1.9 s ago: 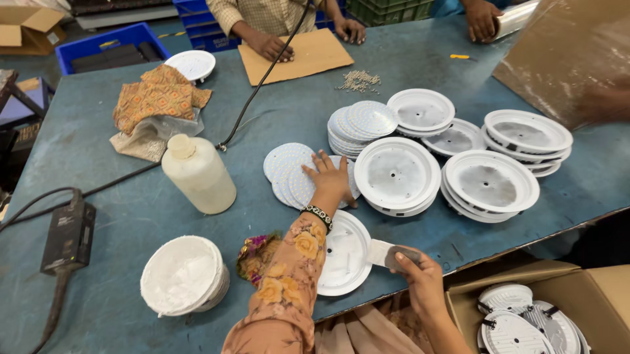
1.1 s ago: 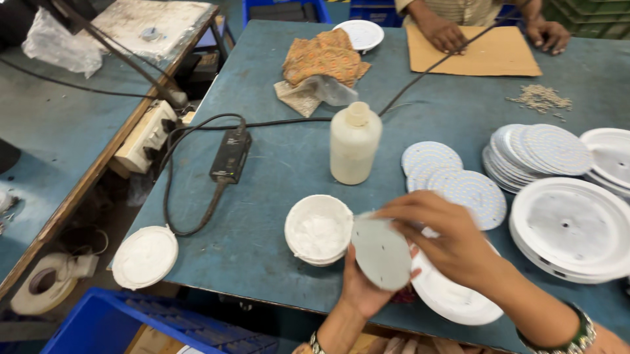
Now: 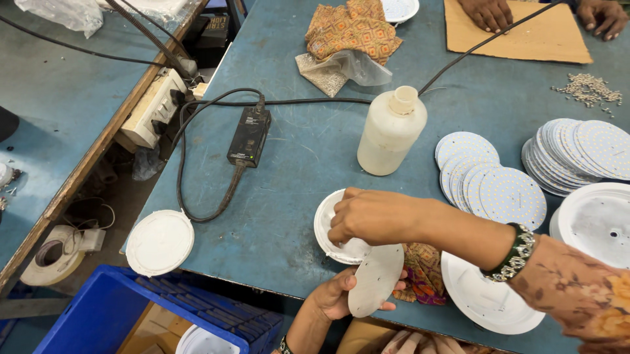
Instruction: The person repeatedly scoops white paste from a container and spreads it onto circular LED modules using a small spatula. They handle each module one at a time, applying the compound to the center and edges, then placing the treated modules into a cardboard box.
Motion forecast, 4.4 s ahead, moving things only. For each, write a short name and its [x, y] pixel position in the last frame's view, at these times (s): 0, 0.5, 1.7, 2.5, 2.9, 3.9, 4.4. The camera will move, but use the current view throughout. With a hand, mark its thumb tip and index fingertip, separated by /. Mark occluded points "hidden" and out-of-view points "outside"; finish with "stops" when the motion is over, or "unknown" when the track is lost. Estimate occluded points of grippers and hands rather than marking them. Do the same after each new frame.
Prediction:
small metal spatula: [351, 205] [372, 210] [404, 182] [458, 281] [478, 277] [487, 282] [496, 276]
round LED board: [376, 279] [392, 295] [397, 292] [439, 295] [447, 298] [451, 291] [442, 286]
left hand: [351, 278]/[395, 263] [357, 298]/[408, 271] [332, 279]/[416, 266] [399, 323]/[446, 257] [425, 334]/[447, 262] [463, 337]/[432, 246] [429, 320]/[440, 260]
right hand: [358, 238]/[347, 243] [393, 204]/[382, 202] [420, 177]/[405, 172] [479, 327]/[471, 301] [503, 300]/[498, 283] [491, 291]/[485, 271] [501, 281]/[498, 264]

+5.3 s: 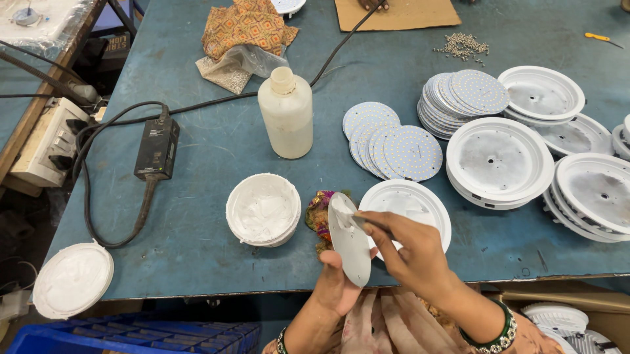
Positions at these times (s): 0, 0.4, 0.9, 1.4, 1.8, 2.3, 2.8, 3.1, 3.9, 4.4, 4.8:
small metal spatula: [360, 220] [350, 234] [347, 250] [377, 273] [392, 221] [373, 233] [379, 268] [413, 229] [412, 224] [375, 234] [381, 223]
round LED board: [348, 240] [347, 236] [345, 233] [349, 237] [354, 245] [354, 235] [346, 224] [364, 238] [358, 245] [353, 241] [352, 239]
left hand: [322, 262]/[360, 221] [316, 246]/[356, 214] [299, 234]/[362, 217] [292, 231]/[359, 208] [316, 268]/[366, 226] [326, 258]/[353, 206] [324, 243]/[341, 197] [341, 270]/[369, 218] [331, 281]/[367, 227] [315, 262]/[349, 202] [312, 250]/[346, 195]
right hand: [370, 227]/[363, 213] [367, 249]/[360, 230] [380, 266]/[363, 255] [403, 289]/[399, 284] [412, 231]/[403, 217] [398, 246]/[388, 235] [411, 280]/[400, 268] [432, 237]/[426, 225] [421, 232]/[417, 217] [401, 250]/[390, 238] [407, 234]/[397, 224]

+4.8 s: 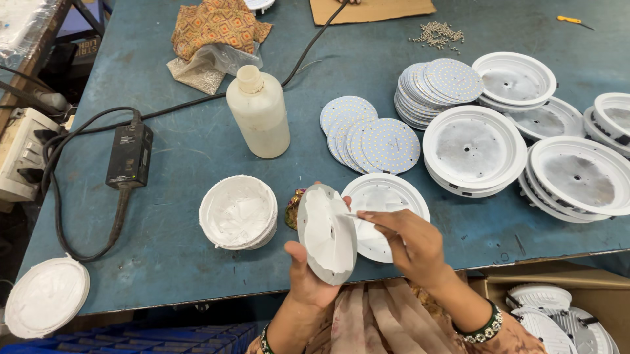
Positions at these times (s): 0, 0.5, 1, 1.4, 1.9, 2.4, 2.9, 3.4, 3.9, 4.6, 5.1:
small metal spatula: [356, 216] [358, 220] [362, 236] [358, 234] [377, 216] [361, 236] [358, 254] [354, 263] [364, 264] [504, 210] [502, 212]
round LED board: [327, 234] [332, 235] [339, 235] [342, 240] [334, 241] [336, 245] [336, 244] [338, 238] [336, 224] [396, 213] [404, 216]
left hand: [283, 249]/[321, 190] [287, 250]/[327, 191] [297, 251]/[337, 192] [301, 256]/[346, 203] [291, 257]/[337, 200] [304, 276]/[348, 212] [306, 279]/[342, 208] [306, 266]/[333, 194] [288, 224]/[323, 183] [414, 264]/[416, 188] [411, 276]/[395, 224]
right hand: [383, 226]/[371, 216] [392, 224]/[380, 213] [396, 244]/[382, 234] [392, 236]/[379, 228] [410, 220]/[398, 210] [395, 239]/[384, 232] [396, 256]/[381, 248] [391, 273]/[377, 261] [396, 277]/[384, 269] [526, 220]/[525, 215] [521, 217]/[517, 211]

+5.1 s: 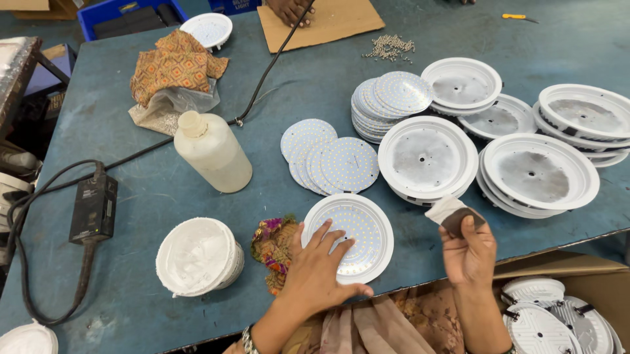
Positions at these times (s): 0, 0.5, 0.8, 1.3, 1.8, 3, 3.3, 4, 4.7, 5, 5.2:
small metal spatula: [454, 215] [455, 234] [455, 232] [446, 232] [445, 225] [355, 237] [372, 259] [379, 261] [383, 240] [358, 231] [347, 239]
round LED board: [348, 239] [347, 240] [352, 216] [314, 83] [315, 66] hidden hidden hidden hidden hidden hidden
white round lamp housing: [348, 239] [344, 240] [348, 219] [313, 84] [315, 67] hidden hidden hidden hidden hidden hidden
white round lamp housing: [427, 157] [427, 157] [427, 157] [427, 157] [420, 149] [355, 258] [353, 259] [357, 258] [356, 258] [353, 258] [351, 259]
left hand: [369, 296]/[350, 244] [346, 283]/[352, 275] [353, 268]/[358, 260] [321, 100]/[322, 97] [394, 129]/[383, 126] [323, 243]/[324, 231] stops
right hand: [471, 219]/[467, 213] [467, 238]/[468, 242] [466, 234]/[463, 231] [461, 228]/[455, 224] [460, 222]/[449, 217] [372, 265]/[351, 245] [398, 286]/[380, 262] [376, 262]/[380, 260] [397, 240]/[397, 232] [364, 236]/[360, 227] [362, 250]/[351, 240]

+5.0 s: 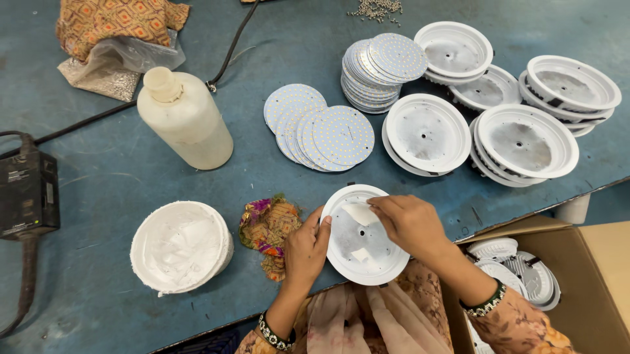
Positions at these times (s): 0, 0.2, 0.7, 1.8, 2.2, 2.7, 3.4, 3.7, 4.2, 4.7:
small metal spatula: [370, 206] [357, 215] [354, 202] [345, 216] [352, 262] [349, 227] [389, 254] [374, 220] [383, 232] [371, 261]
right hand: [377, 211]/[372, 202] [373, 225]/[362, 215] [374, 205]/[364, 199] [366, 221]/[353, 213] [375, 275]/[358, 266] [377, 238]/[356, 228] [408, 266]/[395, 258] [396, 229]/[385, 220] [401, 248]/[389, 231] [392, 288]/[381, 263]

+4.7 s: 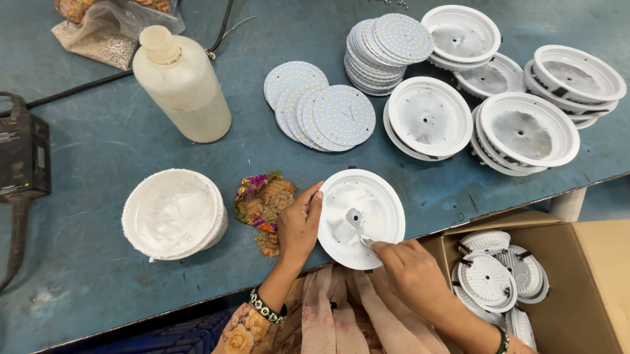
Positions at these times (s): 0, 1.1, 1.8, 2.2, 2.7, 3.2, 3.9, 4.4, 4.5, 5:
small metal spatula: [366, 241] [341, 206] [326, 219] [364, 250] [349, 237] [393, 199] [369, 231] [376, 216] [377, 191] [365, 231]
white round lamp housing: [358, 218] [354, 220] [354, 220] [355, 220] [354, 220] [355, 202] stops
left hand: [319, 194]/[320, 185] [315, 193]/[316, 183] [315, 193]/[316, 183] [315, 193]/[316, 184] [316, 193]/[317, 183] [314, 208]/[307, 201] [321, 189]/[314, 178] stops
right hand: [385, 268]/[376, 243] [359, 212]/[347, 205] [352, 233]/[331, 219] [388, 265]/[373, 258] [375, 247]/[350, 237] [408, 205]/[400, 193] [380, 258]/[370, 234] [395, 238]/[379, 218] [400, 211]/[383, 193] [384, 252]/[372, 230]

